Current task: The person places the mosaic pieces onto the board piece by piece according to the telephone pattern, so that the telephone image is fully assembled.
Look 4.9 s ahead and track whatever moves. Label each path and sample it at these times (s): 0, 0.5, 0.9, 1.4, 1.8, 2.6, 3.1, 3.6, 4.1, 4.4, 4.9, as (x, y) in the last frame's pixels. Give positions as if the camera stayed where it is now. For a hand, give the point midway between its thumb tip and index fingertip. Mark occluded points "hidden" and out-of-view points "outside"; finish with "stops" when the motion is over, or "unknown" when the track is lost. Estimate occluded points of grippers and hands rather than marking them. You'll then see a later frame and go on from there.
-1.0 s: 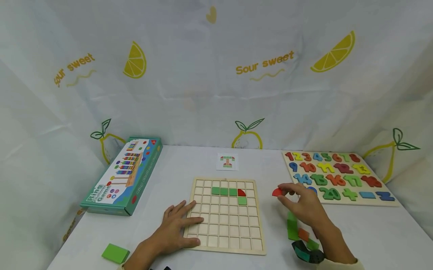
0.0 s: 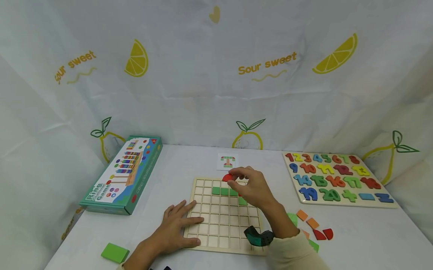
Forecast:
red quarter-circle mosaic piece: (227, 178) (209, 182) (207, 187) (207, 191) stops
green square mosaic piece: (292, 218) (292, 218) (292, 218) (292, 218) (292, 218) (292, 218) (292, 218) (291, 216) (291, 216) (294, 208) (277, 194)
right hand: (233, 179) (214, 182) (212, 188) (212, 191) (216, 186) (282, 197) (299, 210) (295, 216) (296, 217) (297, 210) (283, 197)

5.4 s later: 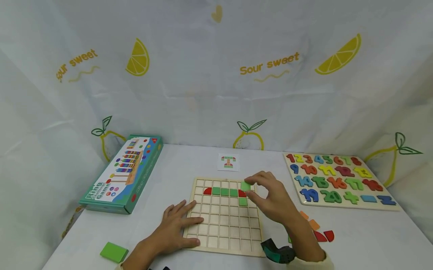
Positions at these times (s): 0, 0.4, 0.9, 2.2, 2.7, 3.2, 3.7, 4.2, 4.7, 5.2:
green square mosaic piece: (246, 186) (222, 188) (208, 196) (207, 199) stops
orange square mosaic piece: (304, 215) (304, 215) (304, 215) hidden hidden (302, 216) (302, 215) (298, 206) (265, 193) (231, 193)
right hand: (250, 189) (226, 190) (211, 197) (263, 190) (299, 206) (306, 216) (308, 218) (302, 207) (269, 195) (234, 195)

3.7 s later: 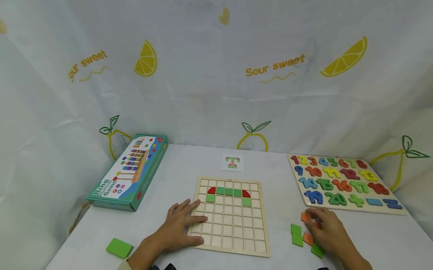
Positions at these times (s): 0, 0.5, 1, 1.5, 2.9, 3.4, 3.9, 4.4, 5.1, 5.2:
orange square mosaic piece: (306, 217) (302, 207) (269, 193) (235, 192) (228, 200) stops
orange square mosaic piece: (318, 226) (318, 226) (318, 226) (318, 226) (318, 226) (318, 226) (318, 226) (318, 226) (315, 219) (314, 216)
right hand: (312, 220) (306, 208) (273, 195) (238, 194) (236, 198) (264, 190) (308, 206) (320, 220) (319, 222) (317, 218)

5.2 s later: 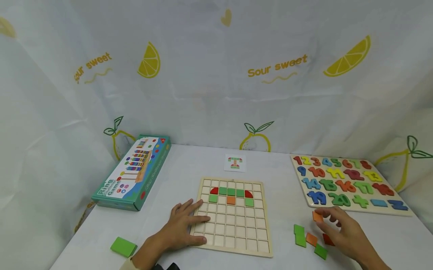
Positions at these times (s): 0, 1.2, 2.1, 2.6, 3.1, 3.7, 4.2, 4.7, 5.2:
orange square mosaic piece: (317, 217) (248, 192) (231, 207) stops
orange square mosaic piece: (311, 239) (311, 239) (311, 239) (311, 239) hidden hidden (311, 239) (313, 239) (311, 229)
right hand: (320, 218) (251, 193) (235, 209) (239, 204) (272, 196) (303, 224) (310, 239) (313, 240) (315, 232)

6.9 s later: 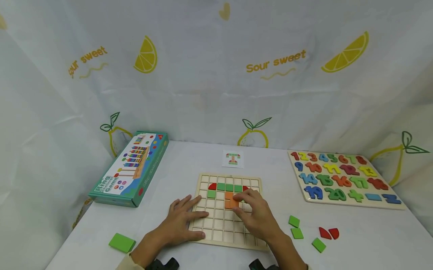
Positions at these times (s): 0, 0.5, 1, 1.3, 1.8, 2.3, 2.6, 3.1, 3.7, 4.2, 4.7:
orange square mosaic piece: (234, 203) (230, 211) stops
red quarter-circle mosaic piece: (334, 233) (334, 233) (334, 233) (334, 233) (334, 233) (334, 233) (334, 233) (334, 233) (336, 230) (338, 223) (317, 213)
right hand: (237, 206) (233, 214) (232, 215) (233, 215) (248, 204) (295, 204) (316, 210) (335, 226) (339, 228) (340, 224) (317, 212)

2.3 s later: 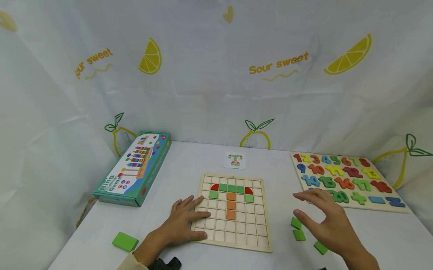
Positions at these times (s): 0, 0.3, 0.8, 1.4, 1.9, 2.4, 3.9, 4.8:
red quarter-circle mosaic piece: (336, 235) (336, 235) (336, 235) (338, 232) (341, 225) (320, 214) (242, 214) (240, 217)
right hand: (298, 205) (319, 211) (337, 228) (342, 230) (343, 226) (319, 213) (243, 214) (258, 208)

